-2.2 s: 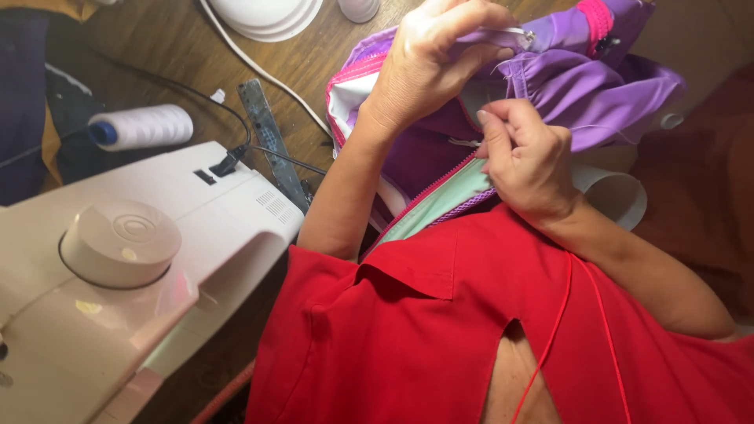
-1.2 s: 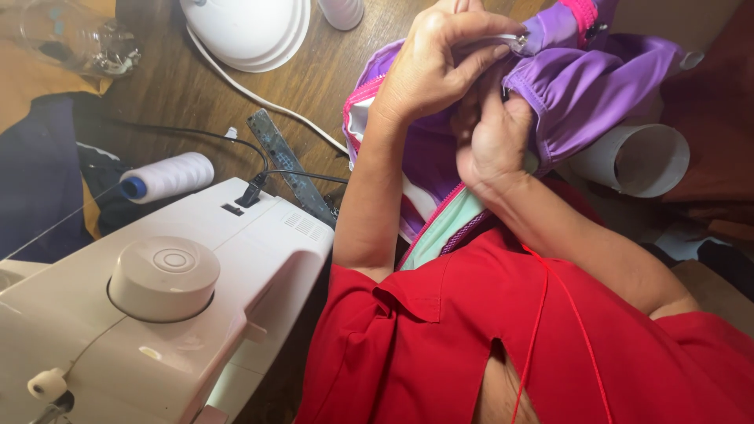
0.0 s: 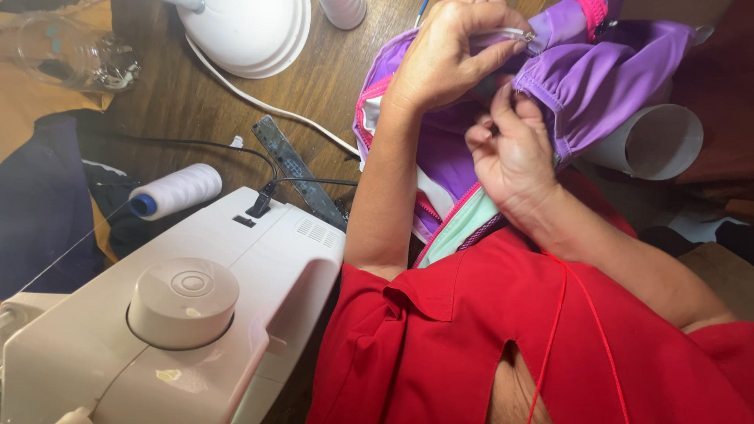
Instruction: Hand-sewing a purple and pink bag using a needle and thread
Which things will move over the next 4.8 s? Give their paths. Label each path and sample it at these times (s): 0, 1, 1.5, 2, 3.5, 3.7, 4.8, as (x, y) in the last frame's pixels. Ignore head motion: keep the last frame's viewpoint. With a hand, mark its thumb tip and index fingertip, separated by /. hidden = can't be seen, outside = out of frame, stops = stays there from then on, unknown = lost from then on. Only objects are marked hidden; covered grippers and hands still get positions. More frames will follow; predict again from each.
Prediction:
purple and pink bag: (509, 120) (506, 120) (508, 123) (509, 127) (507, 132) (508, 133) (492, 123)
left hand: (518, 48)/(524, 39) (520, 43)/(510, 50) (521, 45)/(533, 41) (523, 42)/(532, 23) (527, 57)/(517, 65) (539, 70)/(540, 77) (557, 137)/(542, 100)
right hand: (498, 89)/(509, 87) (504, 80)/(520, 70) (507, 88)/(516, 98) (507, 93)/(511, 84) (508, 109)/(509, 106) (524, 116)/(537, 99) (399, 150)/(381, 163)

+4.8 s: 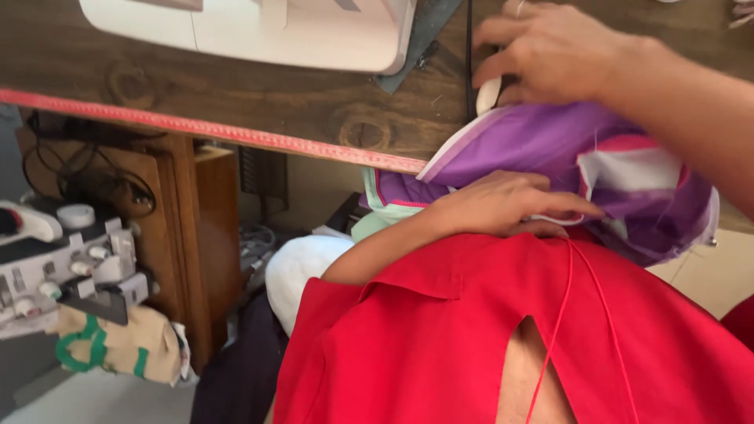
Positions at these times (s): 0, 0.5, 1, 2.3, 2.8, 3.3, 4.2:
purple and pink bag: (563, 177) (566, 168) (570, 162) (617, 183) (609, 185) (613, 181) (603, 160)
sewing needle with white thread: hidden hidden hidden outside hidden hidden (686, 208)
white inline cord switch: (488, 94) (435, 77) stops
left hand: (564, 234)/(599, 210) (578, 231)/(612, 219) (464, 140)/(485, 135) (668, 280)/(676, 222) (659, 269)/(677, 233) (686, 247)/(655, 237) (669, 178)/(668, 179)
right hand: (501, 97)/(481, 82) (436, 58)/(438, 54) outside outside unknown

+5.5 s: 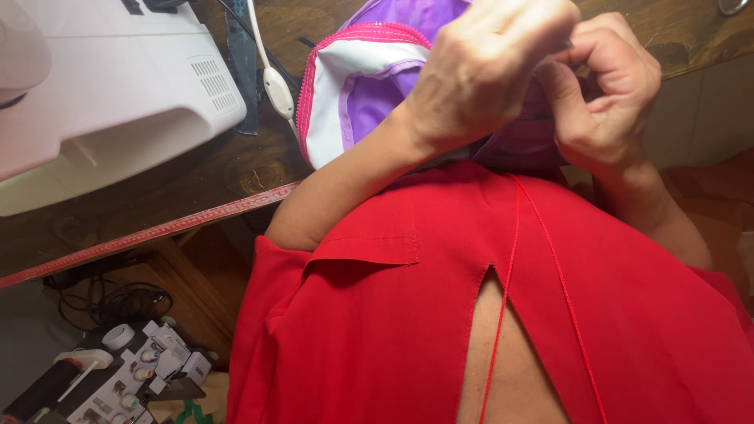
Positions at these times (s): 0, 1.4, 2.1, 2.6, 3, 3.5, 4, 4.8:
purple and pink bag: (442, 82) (450, 73) (478, 86) (480, 86) (492, 86) (485, 77) (498, 89) (507, 88)
sewing needle with white thread: (549, 57) (552, 57) (608, 12) (591, 76) (545, 139) (491, 213) (440, 282) (531, 94)
left hand: (538, 47)/(553, 30) (539, 94)/(517, 90) (534, 96)/(536, 96) (530, 100)/(545, 108) (534, 97)/(543, 109) (533, 96)/(545, 102) (526, 85)/(543, 96) (534, 67)/(543, 79)
right hand: (545, 54)/(552, 63) (562, 48)/(556, 61) outside/(679, 40) (660, 128)/(619, 94) unknown

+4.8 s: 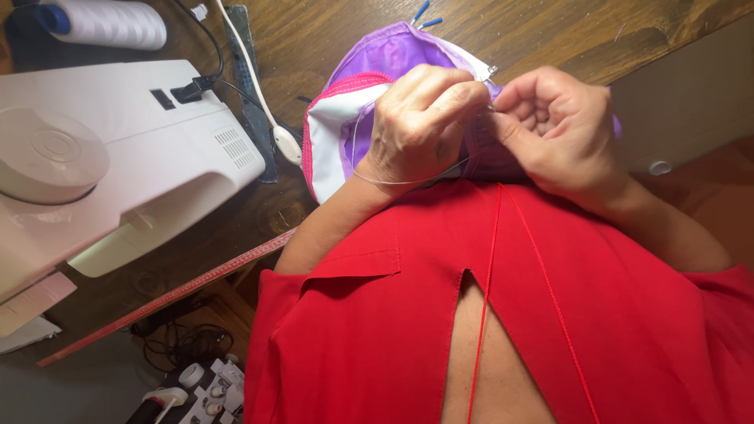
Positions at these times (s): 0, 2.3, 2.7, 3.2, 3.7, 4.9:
purple and pink bag: (450, 112) (443, 104) (436, 108) (445, 96) (434, 105) (439, 102)
sewing needle with white thread: (490, 108) hidden (515, 54) (499, 98) (484, 140) (603, 12)
left hand: (467, 91)/(482, 97) (466, 74)/(466, 84) (460, 37)/(466, 59) (442, 114)/(433, 120) (461, 85)/(460, 90) (434, 83)/(441, 87)
right hand: (482, 113)/(503, 105) (511, 73)/(503, 50) (514, 37)/(524, 49) (416, 147)/(276, 183) (485, 141)/(494, 138) outside/(609, 5)

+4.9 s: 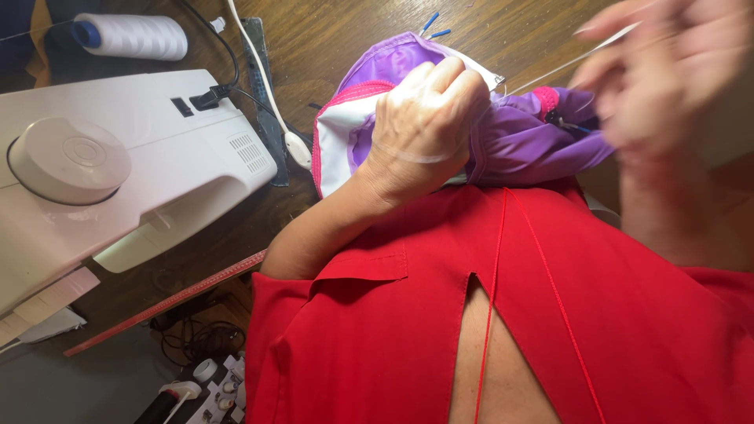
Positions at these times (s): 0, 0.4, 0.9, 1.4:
purple and pink bag: (459, 120) (465, 119) (466, 125) (477, 120)
sewing needle with white thread: (624, 32) (623, 16) hidden hidden
left hand: (455, 102)/(462, 107) (487, 91)/(511, 95) (505, 81)/(514, 113) (479, 100)/(493, 113)
right hand: (652, 5)/(631, 24) outside/(647, 8) unknown

